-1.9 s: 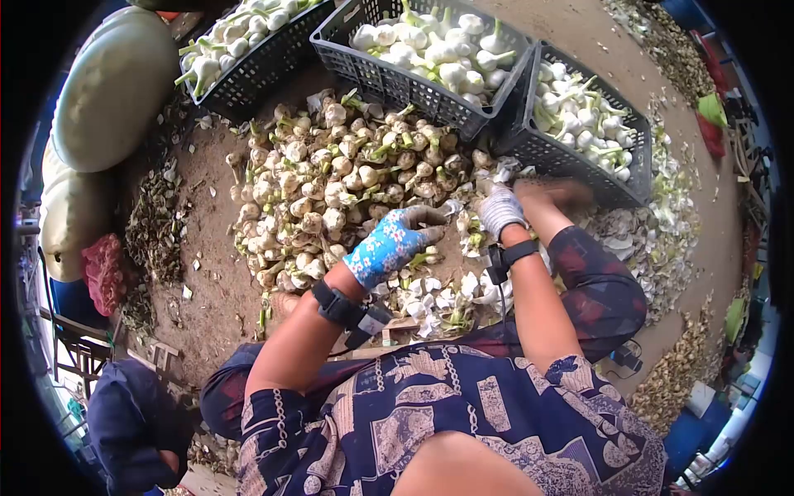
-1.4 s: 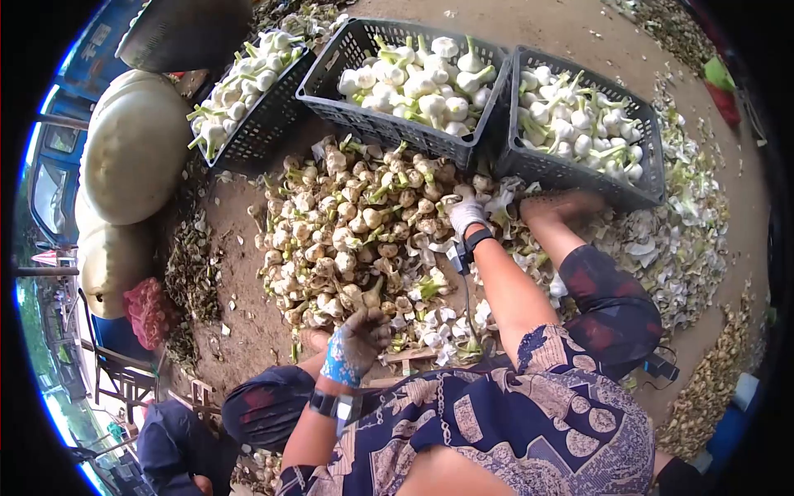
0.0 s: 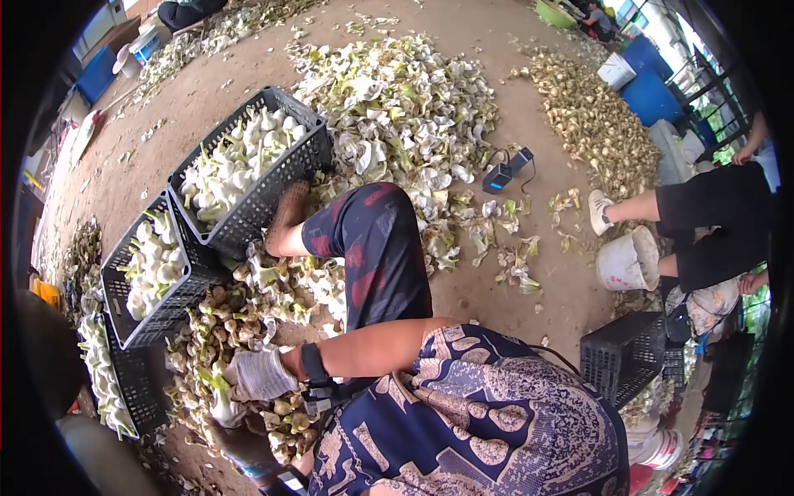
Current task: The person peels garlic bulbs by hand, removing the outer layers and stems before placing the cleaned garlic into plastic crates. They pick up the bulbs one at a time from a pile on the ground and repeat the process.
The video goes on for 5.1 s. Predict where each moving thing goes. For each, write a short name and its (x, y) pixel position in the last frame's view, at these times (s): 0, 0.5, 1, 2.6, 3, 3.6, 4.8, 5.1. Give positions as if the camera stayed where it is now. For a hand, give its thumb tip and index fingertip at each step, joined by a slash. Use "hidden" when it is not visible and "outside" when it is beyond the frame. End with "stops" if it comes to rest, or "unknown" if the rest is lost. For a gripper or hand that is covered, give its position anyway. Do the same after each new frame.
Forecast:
garlic bulb with green stem: (227, 408) (237, 389) (233, 420) (230, 404) (235, 387) hidden hidden hidden
left hand: (225, 415)/(233, 394) (228, 405)/(228, 386) (202, 420)/(217, 402) (216, 411)/(226, 383) (251, 396)/(240, 380) (234, 420)/(242, 411) (269, 423)/(225, 420) (270, 427)/(233, 425)
right hand: (236, 399)/(241, 395) (243, 384)/(244, 384) (267, 355)/(258, 338) (232, 398)/(218, 392) (234, 373)/(203, 373) (248, 283)/(245, 281) (255, 418)/(243, 414) (249, 416)/(250, 413)

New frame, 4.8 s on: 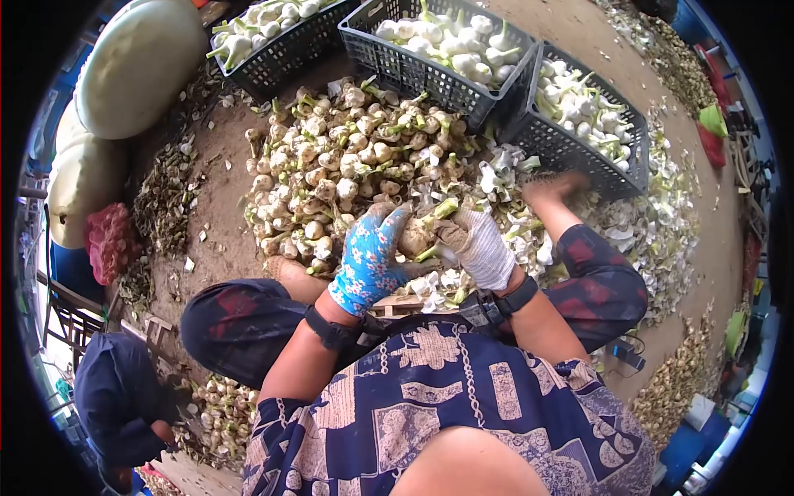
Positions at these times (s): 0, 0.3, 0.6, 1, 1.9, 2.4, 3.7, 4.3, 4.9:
garlic bulb with green stem: (417, 234) (414, 244) (429, 225) (421, 216) (418, 210) (402, 221) (368, 194) (422, 206) hidden
left hand: (428, 263)/(411, 206) (431, 269)/(412, 221) (442, 255)/(424, 199) (402, 197)/(417, 195) (418, 206)/(422, 188) (379, 182)/(419, 192) (335, 156)/(383, 139) (383, 166)/(423, 170) (399, 192)/(400, 184)
right hand: (430, 246)/(424, 226) (431, 237)/(426, 233) (446, 228)/(440, 224) (445, 239)/(441, 225) (451, 239)/(430, 220) (477, 274)/(460, 244) (463, 268)/(464, 245) (423, 218)/(408, 176) (446, 171)/(444, 163)

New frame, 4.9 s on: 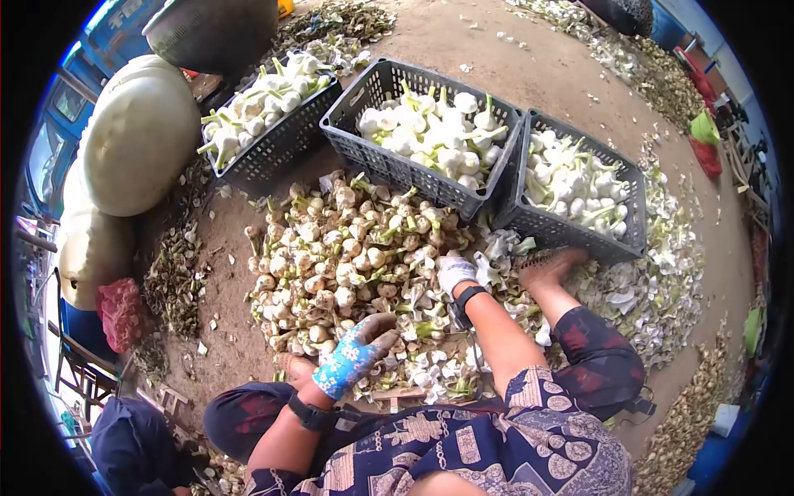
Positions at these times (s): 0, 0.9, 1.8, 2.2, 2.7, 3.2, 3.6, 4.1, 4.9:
garlic bulb with green stem: hidden (413, 364) (392, 354) (403, 352) (395, 349) (391, 346) (390, 340) (343, 321) (408, 330)
left hand: (386, 328)/(389, 314) (419, 383)/(410, 342) (366, 340)/(370, 334) (388, 357)/(387, 347) (388, 353)/(387, 342) (389, 346)/(388, 336) (374, 345)/(379, 337) (309, 325)/(314, 305) (371, 318)/(374, 301)
right hand: (440, 270)/(437, 260) (433, 357)/(426, 347) (471, 343)/(484, 321) (404, 362)/(420, 343) (411, 357)/(410, 341) (404, 344)/(406, 338) (413, 322)/(416, 317) (476, 433)/(464, 430) (442, 381)/(442, 368)

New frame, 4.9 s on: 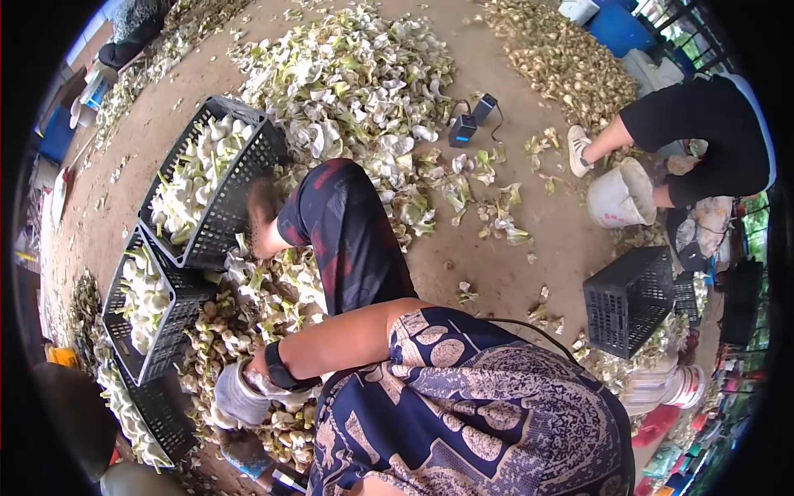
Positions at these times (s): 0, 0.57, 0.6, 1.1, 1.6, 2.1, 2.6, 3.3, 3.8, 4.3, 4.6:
garlic bulb with green stem: (227, 413) (228, 403) (228, 403) (237, 410) (171, 271) hidden hidden hidden hidden hidden hidden
left hand: (232, 424)/(222, 416) (227, 416)/(219, 403) (227, 416)/(218, 403) (228, 418)/(234, 418) (218, 448)/(221, 437) (275, 408)/(249, 396) (260, 406)/(260, 393) (277, 428)/(262, 419) (264, 418)/(258, 394) stops
right hand: (247, 418)/(243, 411) (244, 385)/(237, 379) (243, 386)/(232, 380) (256, 411)/(228, 409) (172, 284)/(164, 259) (245, 402)/(220, 401) (223, 385)/(203, 370) (212, 370)/(195, 363) (208, 409)/(198, 403) (196, 391)/(189, 386) (199, 416)/(198, 419)

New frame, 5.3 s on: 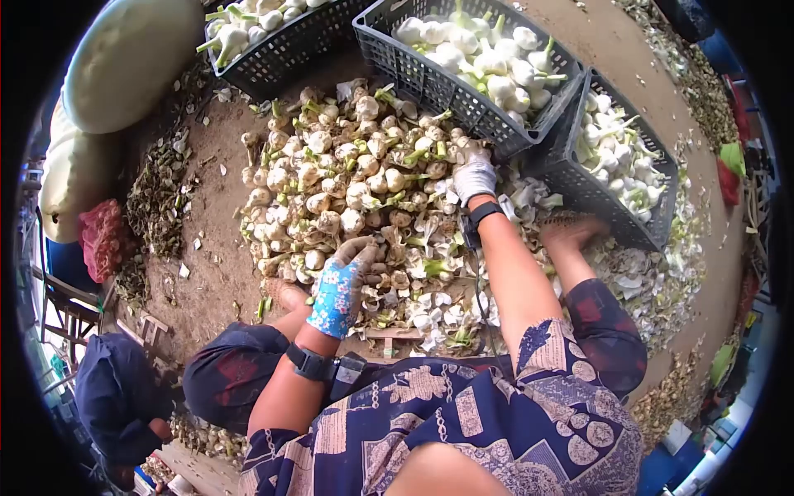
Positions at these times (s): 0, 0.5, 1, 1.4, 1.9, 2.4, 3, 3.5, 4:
garlic bulb with green stem: (464, 151) (434, 294) (425, 319) (411, 313) (429, 312) (405, 336) (407, 313) (353, 314) (352, 280)
left hand: (370, 247)/(373, 238) (441, 319)/(434, 270) (421, 341)/(423, 304) (383, 314)/(404, 279) (414, 315)/(416, 280) (377, 307)/(392, 298) (393, 319)/(406, 294) (320, 282)/(335, 240) (311, 254)/(318, 225)
right hand: (460, 163)/(464, 142) (471, 276)/(462, 263) (442, 315)/(434, 298) (444, 310)/(428, 298) (474, 318)/(444, 306) (471, 303)/(476, 282) (406, 317)/(411, 308) (449, 350)/(441, 337) (412, 352)/(405, 305)

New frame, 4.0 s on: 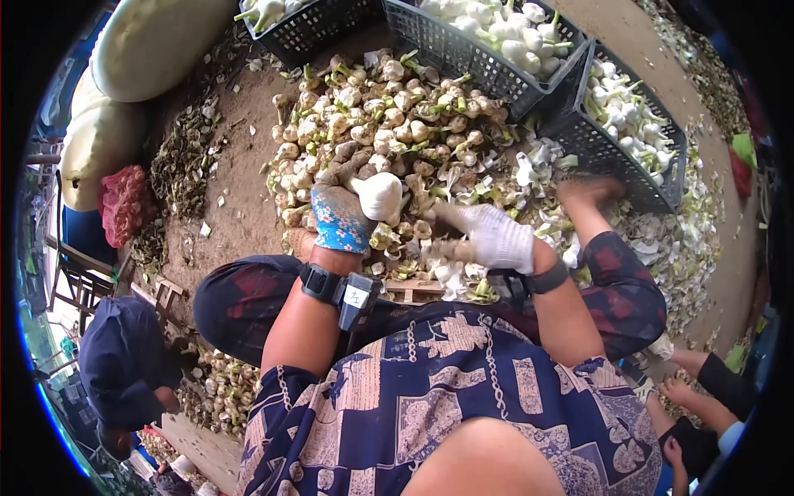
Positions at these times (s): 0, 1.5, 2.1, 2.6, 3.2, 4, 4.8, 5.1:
garlic bulb with green stem: hidden (425, 179) (413, 212) (414, 193) (395, 187) (403, 207) (402, 214) (355, 195)
left hand: (343, 167)/(351, 145) (428, 190)/(417, 162) (428, 233)/(410, 178) (389, 182)/(414, 168) (371, 166)/(395, 158) (387, 181)/(400, 163) (400, 179)/(410, 173) (336, 160)/(358, 156)
right hand: (439, 259)/(432, 216) (456, 187)/(439, 158) (434, 202)/(431, 204) (456, 193)/(437, 195) (493, 198)/(504, 179) (427, 200)/(434, 198) (417, 216)/(419, 224) (439, 266)/(444, 265)

